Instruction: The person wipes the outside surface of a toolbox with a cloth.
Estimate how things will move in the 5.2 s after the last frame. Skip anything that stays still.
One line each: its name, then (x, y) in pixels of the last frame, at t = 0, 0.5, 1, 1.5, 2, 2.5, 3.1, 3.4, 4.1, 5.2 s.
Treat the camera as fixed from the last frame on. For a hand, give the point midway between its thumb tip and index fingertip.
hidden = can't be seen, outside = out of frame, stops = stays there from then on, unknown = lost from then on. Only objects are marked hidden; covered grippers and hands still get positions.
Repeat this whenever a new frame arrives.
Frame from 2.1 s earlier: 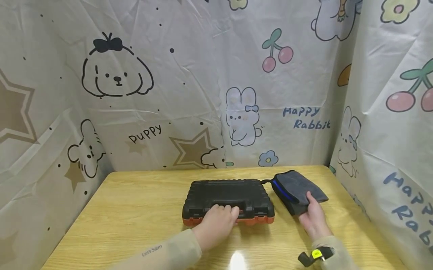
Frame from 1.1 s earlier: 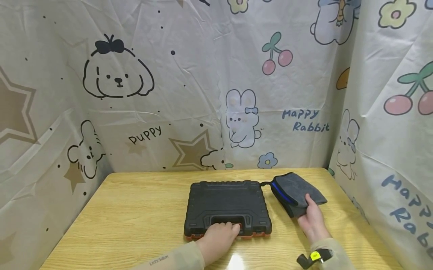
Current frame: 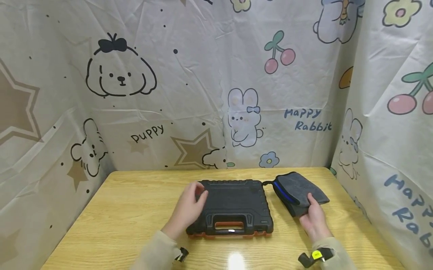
dark gray cloth: (298, 193) (299, 193) (299, 194) (299, 192) (302, 178) (272, 171) (251, 182) (253, 183) (260, 198) (263, 217)
left hand: (203, 189) (190, 183) (189, 186) stops
right hand: (301, 188) (301, 188) (301, 188) (302, 186) (303, 172) (272, 168) (248, 183) (247, 187) (251, 205) (255, 228)

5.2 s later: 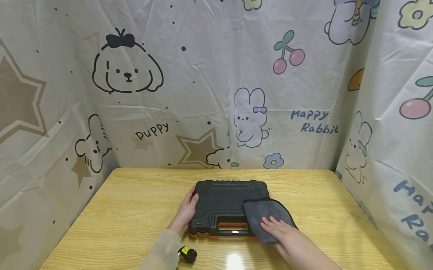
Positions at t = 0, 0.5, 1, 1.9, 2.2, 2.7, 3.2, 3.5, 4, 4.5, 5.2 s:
dark gray cloth: (268, 219) (267, 218) (264, 210) (256, 190) (255, 187) (255, 189) (257, 203) (259, 210) (259, 218) (258, 217) (249, 195)
right hand: (259, 230) (257, 228) (253, 218) (245, 196) (244, 192) (243, 194) (245, 210) (247, 218) (247, 230) (245, 227) (238, 201)

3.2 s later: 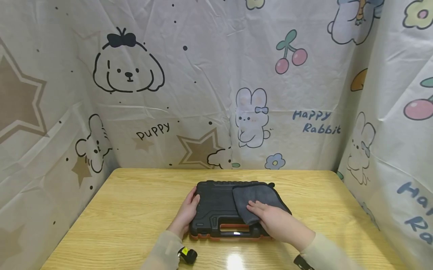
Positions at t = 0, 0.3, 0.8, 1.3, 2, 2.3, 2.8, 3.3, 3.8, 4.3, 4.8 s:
dark gray cloth: (259, 204) (261, 211) (261, 219) (260, 218) (251, 196) (248, 190) (247, 187) (247, 197) (247, 208) (246, 212) (244, 208)
right hand: (247, 210) (249, 219) (249, 231) (246, 229) (240, 202) (238, 196) (236, 193) (236, 202) (236, 215) (234, 219) (234, 215)

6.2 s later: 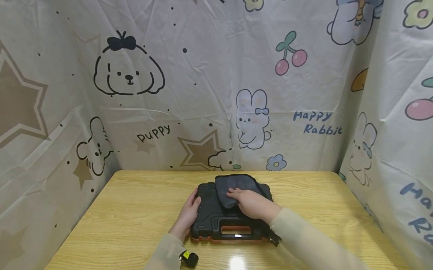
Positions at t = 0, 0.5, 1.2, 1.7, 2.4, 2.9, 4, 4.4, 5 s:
dark gray cloth: (237, 191) (236, 191) (235, 208) (235, 215) (234, 218) (230, 209) (223, 193) (219, 206) (220, 217)
right hand: (228, 196) (225, 197) (224, 215) (226, 225) (224, 228) (220, 216) (211, 199) (208, 211) (209, 228)

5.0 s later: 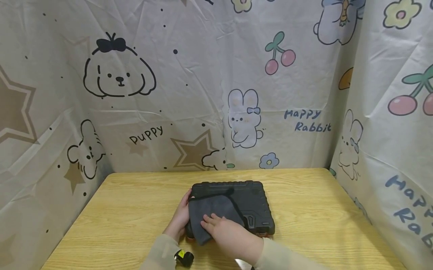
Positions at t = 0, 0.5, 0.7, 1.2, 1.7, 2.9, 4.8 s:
dark gray cloth: (214, 216) (213, 221) (214, 219) (212, 205) (212, 193) (207, 188) (206, 217)
right hand: (203, 227) (203, 233) (203, 229) (201, 211) (201, 198) (195, 192) (197, 229)

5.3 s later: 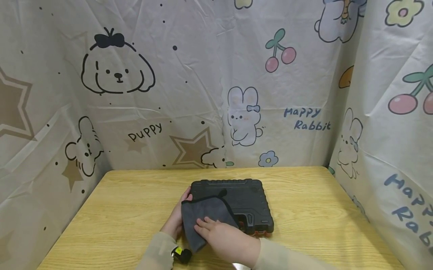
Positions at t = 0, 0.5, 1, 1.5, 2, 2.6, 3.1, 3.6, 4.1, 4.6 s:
dark gray cloth: (206, 221) (207, 224) (206, 223) (207, 217) (226, 201) (277, 172) (291, 176) (279, 188) (284, 200) (288, 203)
right hand: (197, 232) (200, 236) (203, 232) (211, 217) (231, 191) (282, 163) (294, 170) (281, 186) (275, 205) (275, 210)

